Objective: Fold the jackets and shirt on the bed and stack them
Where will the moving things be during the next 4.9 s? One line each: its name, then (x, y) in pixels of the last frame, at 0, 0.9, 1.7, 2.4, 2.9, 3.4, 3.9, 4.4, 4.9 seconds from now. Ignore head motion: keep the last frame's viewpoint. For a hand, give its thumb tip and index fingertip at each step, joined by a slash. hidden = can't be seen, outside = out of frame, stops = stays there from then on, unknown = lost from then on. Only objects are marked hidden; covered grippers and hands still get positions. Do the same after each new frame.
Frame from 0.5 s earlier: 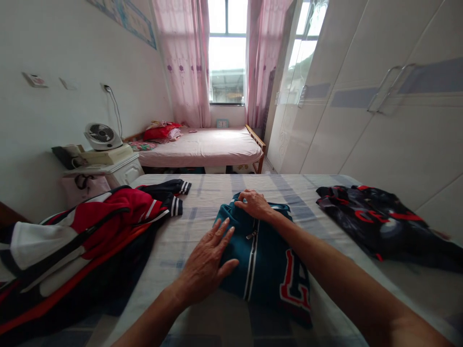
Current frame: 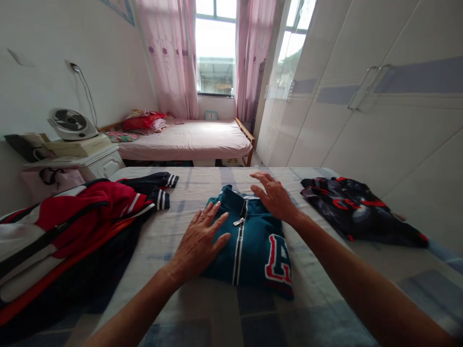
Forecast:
teal zip jacket with letter A: (245, 243) (239, 235) (242, 235) (288, 242) (378, 128) (347, 160) (321, 188) stops
red, white and navy track jacket: (76, 220) (76, 220) (76, 220) (76, 220) (76, 220) (76, 220) (76, 220) (76, 220) (59, 219)
left hand: (226, 235)/(225, 216) (233, 293)/(259, 265) (228, 263)/(246, 243) (206, 221)/(213, 218) (205, 224)/(212, 226) (208, 224)/(213, 225) (204, 221)/(215, 227) (173, 209)/(177, 195) (67, 206)/(62, 205)
right hand: (250, 186)/(247, 177) (313, 258)/(298, 273) (250, 259)/(254, 236) (318, 238)/(316, 234) (412, 127)/(415, 120) unknown

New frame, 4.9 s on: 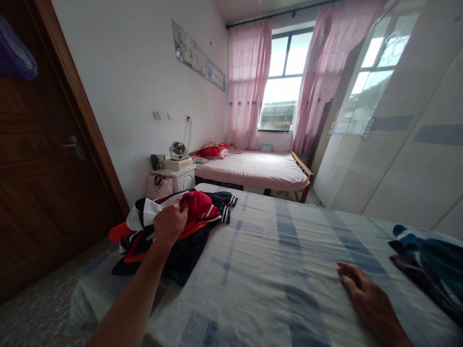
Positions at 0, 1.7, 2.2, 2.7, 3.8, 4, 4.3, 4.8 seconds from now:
red, white and navy track jacket: (184, 210) (311, 294) (360, 322) (313, 255) (315, 319) (269, 324) (259, 317) (277, 294)
left hand: (187, 204)/(183, 202) (272, 288)/(269, 290) (220, 252)/(217, 242) (255, 185)/(255, 173) (235, 250)/(238, 234) (208, 293)/(213, 273) unknown

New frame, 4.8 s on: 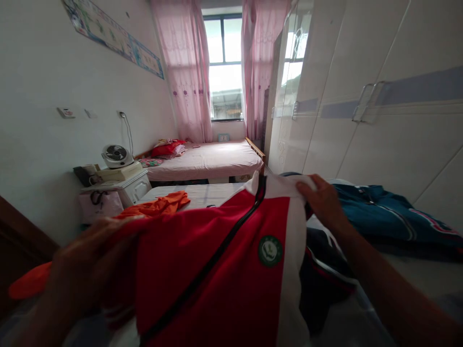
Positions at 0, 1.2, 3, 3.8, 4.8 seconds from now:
red, white and navy track jacket: (228, 265) (260, 260) (243, 226) (249, 238) (238, 245)
right hand: (299, 184)/(298, 183) (317, 210)/(307, 200) (338, 232)/(334, 231) (384, 250)/(370, 242) (294, 243)/(287, 243)

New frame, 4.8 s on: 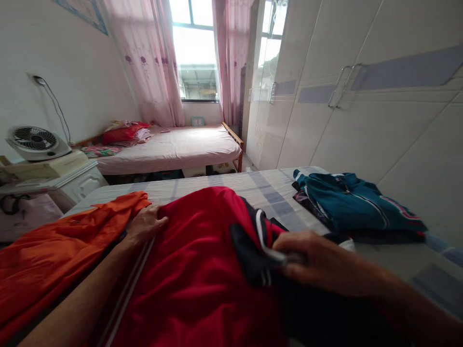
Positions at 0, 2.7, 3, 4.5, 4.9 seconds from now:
red, white and navy track jacket: (213, 265) (230, 307) (229, 278) (244, 294) (242, 295)
left hand: (167, 216)/(165, 210) outside outside/(79, 321) outside outside
right hand: (286, 266)/(276, 263) outside/(351, 311) (341, 241)/(328, 226) (365, 279)/(358, 272) (346, 266)/(344, 259)

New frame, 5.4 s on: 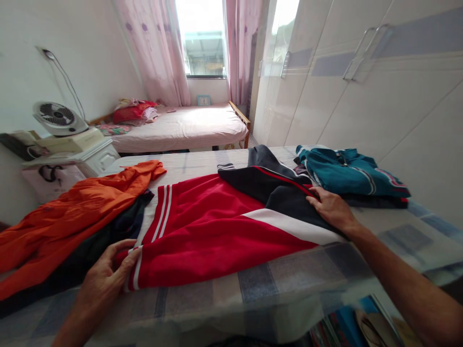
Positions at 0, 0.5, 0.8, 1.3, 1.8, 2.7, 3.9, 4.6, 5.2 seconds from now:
red, white and navy track jacket: (239, 222) (236, 219) (239, 217) (241, 220) (240, 218) (243, 218) (250, 212) (247, 218) (242, 219)
left hand: (139, 250)/(135, 245) (142, 240)/(146, 231) (159, 214)/(157, 216) (161, 210)/(159, 213) (157, 204)/(157, 200) (181, 230)/(183, 221) (233, 159)/(230, 155) (182, 230)/(180, 216) (161, 223)/(177, 206)
right hand: (311, 193)/(311, 188) (305, 215)/(301, 204) (290, 212)/(285, 204) (288, 214)/(283, 208) (288, 214)/(282, 206) (273, 196)/(271, 197) (300, 207)/(297, 211) (299, 209)/(298, 211) (321, 204)/(315, 200)

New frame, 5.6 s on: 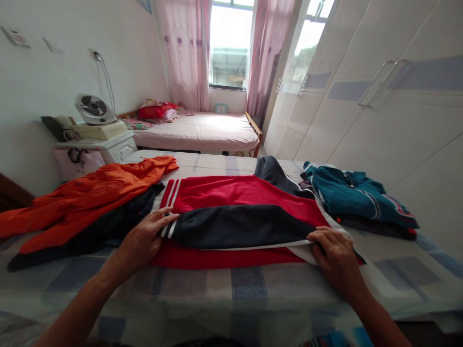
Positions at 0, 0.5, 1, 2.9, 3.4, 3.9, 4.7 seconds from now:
red, white and navy track jacket: (242, 222) (242, 220) (240, 222) (236, 221) (237, 229) (237, 233) (257, 226)
left hand: (158, 236)/(179, 217) (160, 238)/(174, 229) (202, 229)/(204, 212) (178, 189)/(185, 188) (165, 209)/(182, 209) (204, 187)/(204, 186) (281, 164)/(282, 168)
right hand: (312, 242)/(307, 240) (315, 249)/(309, 246) (271, 232)/(268, 215) (309, 174)/(305, 170) (309, 203)/(305, 202) (306, 192)/(304, 193) (306, 195)/(304, 197)

